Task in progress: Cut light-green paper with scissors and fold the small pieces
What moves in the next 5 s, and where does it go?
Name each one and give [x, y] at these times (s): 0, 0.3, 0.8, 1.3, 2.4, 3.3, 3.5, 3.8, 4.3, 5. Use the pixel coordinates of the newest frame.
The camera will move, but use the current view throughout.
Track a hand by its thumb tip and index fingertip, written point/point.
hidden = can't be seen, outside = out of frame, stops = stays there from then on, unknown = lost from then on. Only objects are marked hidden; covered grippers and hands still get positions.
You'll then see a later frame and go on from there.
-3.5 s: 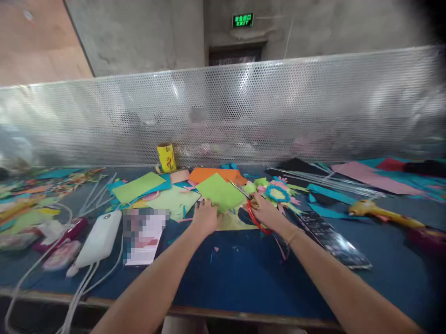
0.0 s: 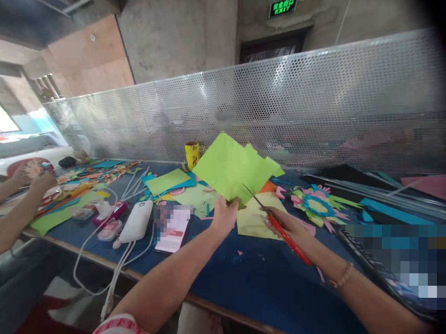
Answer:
left hand: [242, 197]/[242, 188] [246, 203]/[248, 195] [246, 204]/[247, 194] [247, 203]/[247, 192] [249, 205]/[250, 193] [248, 204]/[248, 194] [248, 204]/[247, 193] [248, 205]/[247, 193] [247, 204]/[246, 194] [242, 200]/[240, 191]

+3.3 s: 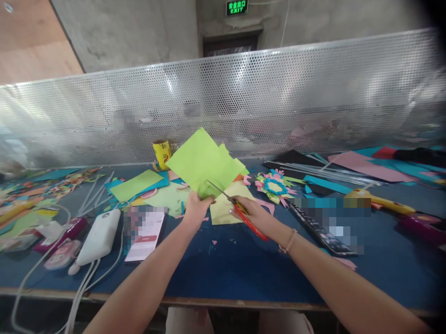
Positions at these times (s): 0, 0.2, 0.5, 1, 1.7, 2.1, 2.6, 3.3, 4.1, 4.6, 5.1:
light-green paper sheet with stepped edge: [203, 164] [202, 164] [202, 164] [202, 164] [200, 166] [198, 165] [202, 165] [205, 167] [208, 179] [210, 186] hidden
right hand: [229, 211]/[229, 206] [229, 211]/[229, 206] [229, 211]/[229, 206] [229, 211]/[229, 206] [230, 209]/[230, 204] [229, 210]/[229, 204] [229, 210]/[229, 205] [231, 209]/[231, 202] [239, 212]/[238, 201] [240, 214]/[239, 209] [240, 217]/[243, 211]

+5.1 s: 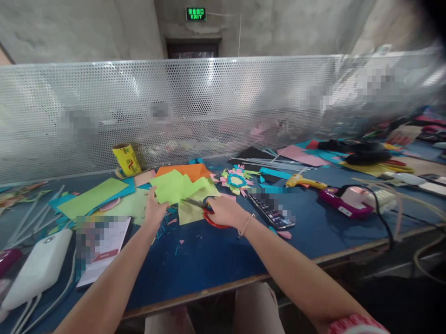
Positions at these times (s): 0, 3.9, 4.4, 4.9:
red and yellow handled scissors: [208, 210] [214, 218] stops

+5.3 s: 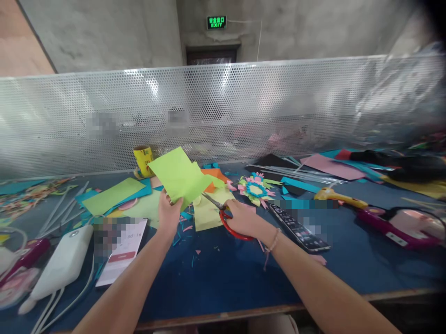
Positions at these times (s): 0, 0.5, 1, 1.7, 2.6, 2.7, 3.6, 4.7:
red and yellow handled scissors: [226, 213] [225, 209] [220, 217] [219, 215] [220, 214] [219, 214] [217, 216] [223, 217]
light-green paper sheet with stepped edge: [180, 174] [168, 173] [166, 166] [190, 169] [186, 167] [185, 165] [192, 167] [201, 189]
left hand: [183, 198]/[172, 184] [178, 197]/[171, 185] [182, 192]/[171, 180] [191, 196]/[188, 184] [192, 197]/[192, 191] [192, 196]/[192, 191] [190, 196]/[190, 184] [197, 199]/[196, 189]
right hand: [228, 217]/[224, 211] [214, 212]/[220, 210] [208, 219]/[207, 215] [209, 215]/[208, 215] [209, 215]/[206, 212] [209, 214]/[206, 212] [206, 215]/[205, 212] [213, 210]/[212, 217]

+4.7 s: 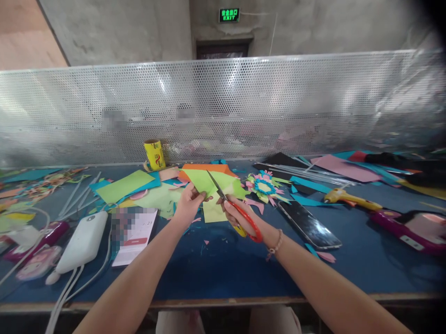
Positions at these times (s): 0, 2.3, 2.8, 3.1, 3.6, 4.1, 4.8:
red and yellow handled scissors: [233, 210] hidden [233, 211] [233, 211] [237, 210] [240, 201] [228, 220]
light-green paper sheet with stepped edge: [213, 183] [204, 182] [204, 181] [204, 183] [202, 184] [183, 177] [180, 178]
left hand: [208, 192]/[208, 183] [200, 185]/[196, 177] [202, 186]/[200, 177] [200, 187]/[199, 179] [200, 187]/[199, 184] [190, 179]/[186, 179] [191, 179]/[188, 178]

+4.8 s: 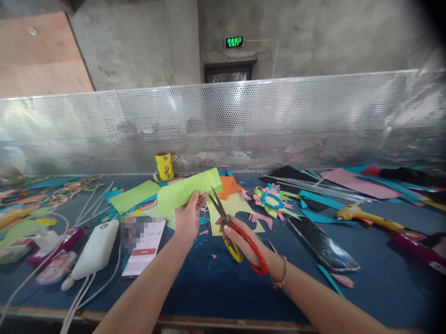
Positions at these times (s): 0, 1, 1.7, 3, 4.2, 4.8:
red and yellow handled scissors: [236, 234] [238, 231] [237, 231] [241, 227] [239, 224] [253, 213]
light-green paper sheet with stepped edge: [189, 190] [199, 199] [198, 199] [205, 194] [200, 191] [198, 192]
left hand: [199, 192]/[197, 191] [211, 201]/[212, 204] [213, 203]/[214, 204] [217, 205]/[216, 204] [209, 201]/[205, 198] [193, 193]/[196, 186]
right hand: [224, 227]/[220, 229] [227, 219]/[225, 225] [228, 217]/[228, 228] [232, 211]/[233, 224] [229, 211]/[227, 221] [245, 197]/[244, 206]

